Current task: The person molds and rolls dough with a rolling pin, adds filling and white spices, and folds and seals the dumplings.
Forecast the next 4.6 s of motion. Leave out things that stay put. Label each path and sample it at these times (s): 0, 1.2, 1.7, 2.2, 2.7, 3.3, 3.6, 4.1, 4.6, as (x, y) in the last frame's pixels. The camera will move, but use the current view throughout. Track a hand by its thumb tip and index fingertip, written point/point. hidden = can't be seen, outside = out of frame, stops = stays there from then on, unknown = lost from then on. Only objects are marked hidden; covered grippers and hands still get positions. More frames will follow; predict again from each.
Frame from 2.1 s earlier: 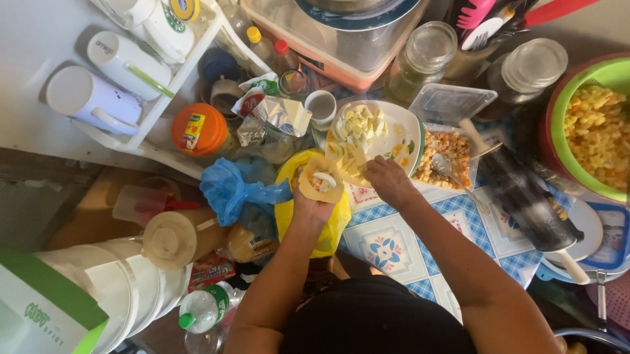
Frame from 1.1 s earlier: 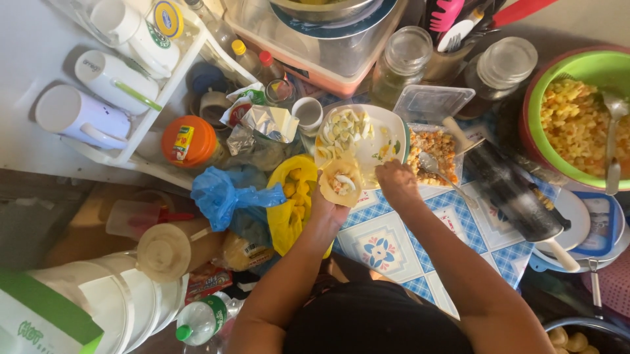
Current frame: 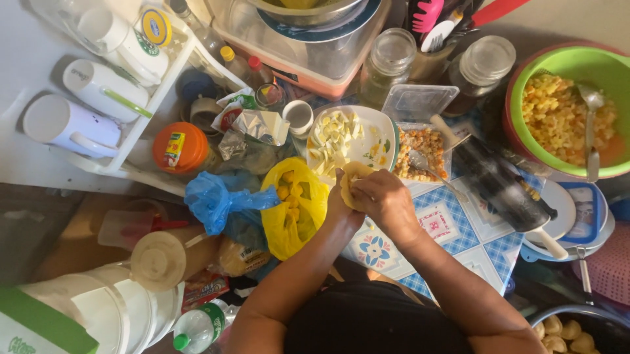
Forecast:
filled dough dumpling: (352, 182) (349, 183) (366, 205) (389, 210) (455, 214) (489, 227) (511, 244) (510, 273) (523, 301)
left hand: (336, 168)/(359, 168) (324, 163)/(344, 162) (348, 179)/(368, 187) (372, 181)/(392, 198) (419, 188)/(448, 194) (449, 194)/(483, 203) (459, 210)/(515, 224) (505, 288)/(511, 262) (515, 315)/(521, 242)
right hand: (348, 190)/(350, 186) (369, 231)/(365, 230) (382, 191)/(382, 187) (413, 215)/(412, 214) (483, 259)/(472, 259) (497, 258)/(504, 261) (535, 262)/(543, 267) (544, 285)/(553, 274) (548, 307)/(557, 300)

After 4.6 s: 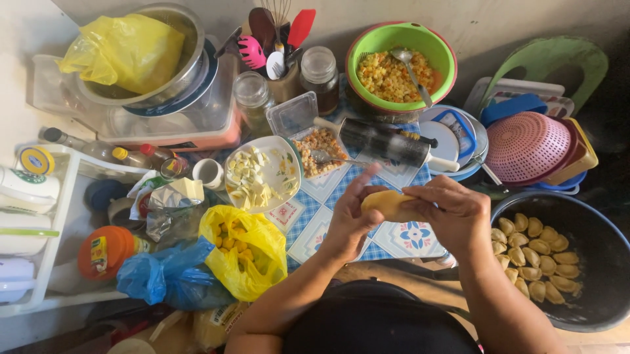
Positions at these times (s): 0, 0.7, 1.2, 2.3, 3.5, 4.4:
filled dough dumpling: (389, 206) (385, 209) (397, 203) (409, 193) (413, 215) (402, 216)
left hand: (381, 216)/(373, 169) (373, 199)/(376, 194) (391, 195)/(394, 193) (403, 189)/(407, 190) (414, 217)/(412, 200) (400, 225)/(397, 197)
right hand: (405, 200)/(403, 191) (394, 252)/(404, 196) (415, 199)/(414, 199) (423, 186)/(421, 185) (417, 219)/(409, 210) (411, 218)/(398, 211)

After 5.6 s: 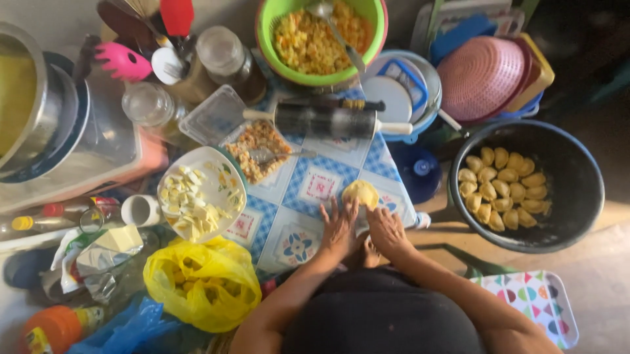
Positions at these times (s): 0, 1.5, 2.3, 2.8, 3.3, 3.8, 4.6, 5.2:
filled dough dumpling: (360, 195) (347, 198) (366, 204) (375, 251) (364, 243) (354, 228) stops
left hand: (369, 235)/(357, 198) (337, 193)/(333, 178) (361, 207)/(366, 190) (363, 229)/(370, 228) (360, 221)/(363, 225) (366, 223)/(361, 214) (351, 213)/(351, 207) (367, 219)/(365, 214)
right hand: (377, 222)/(368, 212) (346, 205)/(342, 190) (374, 204)/(371, 192) (374, 228)/(372, 225) (366, 222)/(363, 213) (361, 220)/(359, 210) (363, 214)/(356, 202) (366, 225)/(365, 214)

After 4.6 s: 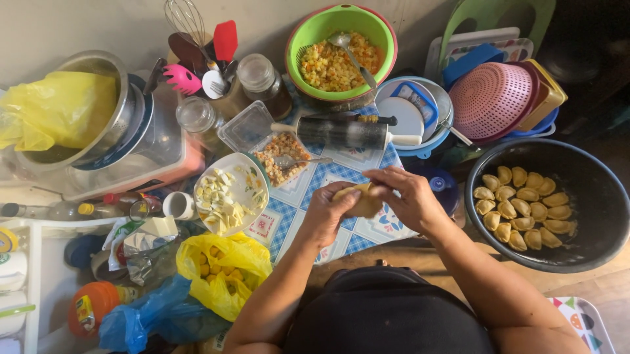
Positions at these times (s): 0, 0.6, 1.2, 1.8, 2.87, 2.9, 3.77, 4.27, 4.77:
filled dough dumpling: (361, 201) (363, 199) (365, 199) (358, 208) (351, 230) (352, 231) (534, 291) (584, 308) (589, 321)
left hand: (363, 190)/(363, 188) (376, 195)/(375, 191) (379, 200)/(378, 195) (373, 194)/(377, 198) (372, 212)/(378, 212) (373, 214)/(378, 212) (425, 265)/(438, 218) unknown
right hand: (372, 188)/(366, 178) (375, 200)/(374, 189) (382, 194)/(377, 189) (374, 191)/(370, 192) (374, 217)/(371, 211) (373, 216)/(372, 209) (456, 270)/(438, 245) (550, 308)/(569, 302) (563, 319)/(583, 320)

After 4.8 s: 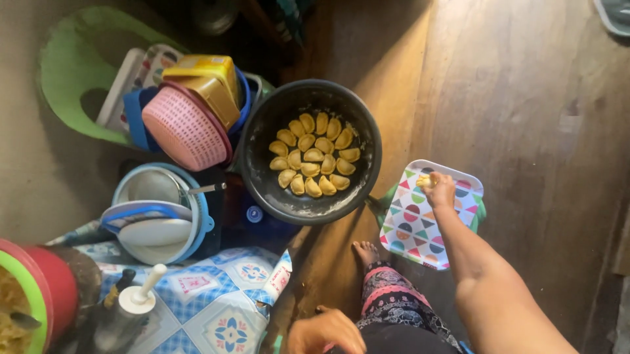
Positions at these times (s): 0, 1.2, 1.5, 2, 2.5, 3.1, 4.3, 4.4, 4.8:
filled dough dumpling: (425, 182) (377, 293) stops
left hand: (330, 351)/(350, 340) outside outside outside outside outside outside outside outside
right hand: (420, 187)/(427, 172) (272, 292)/(256, 289) (188, 333)/(169, 327) (188, 345)/(171, 336) (189, 349)/(174, 340) (195, 342)/(178, 338) outside outside outside

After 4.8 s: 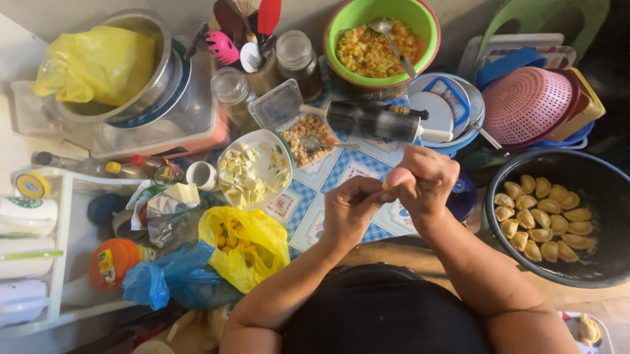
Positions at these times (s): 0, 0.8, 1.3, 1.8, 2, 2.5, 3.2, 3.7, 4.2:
small yellow dough ball: (387, 186) hidden hidden (410, 202) (399, 206) (372, 215) (398, 182) stops
left hand: (393, 192)/(386, 188) (405, 194)/(398, 190) (402, 198)/(398, 192) (407, 209)/(397, 199) (399, 211)/(397, 207) (376, 215)/(370, 204) (400, 186)/(396, 181) (405, 157)/(398, 160) (390, 196)/(385, 190)
right hand: (389, 181)/(401, 180) (390, 194)/(411, 191) (382, 205)/(396, 194) (428, 199)/(401, 207) (379, 219)/(398, 209) (382, 215)/(366, 205) (399, 174)/(400, 170) (393, 143)/(406, 153) (407, 180)/(404, 168)

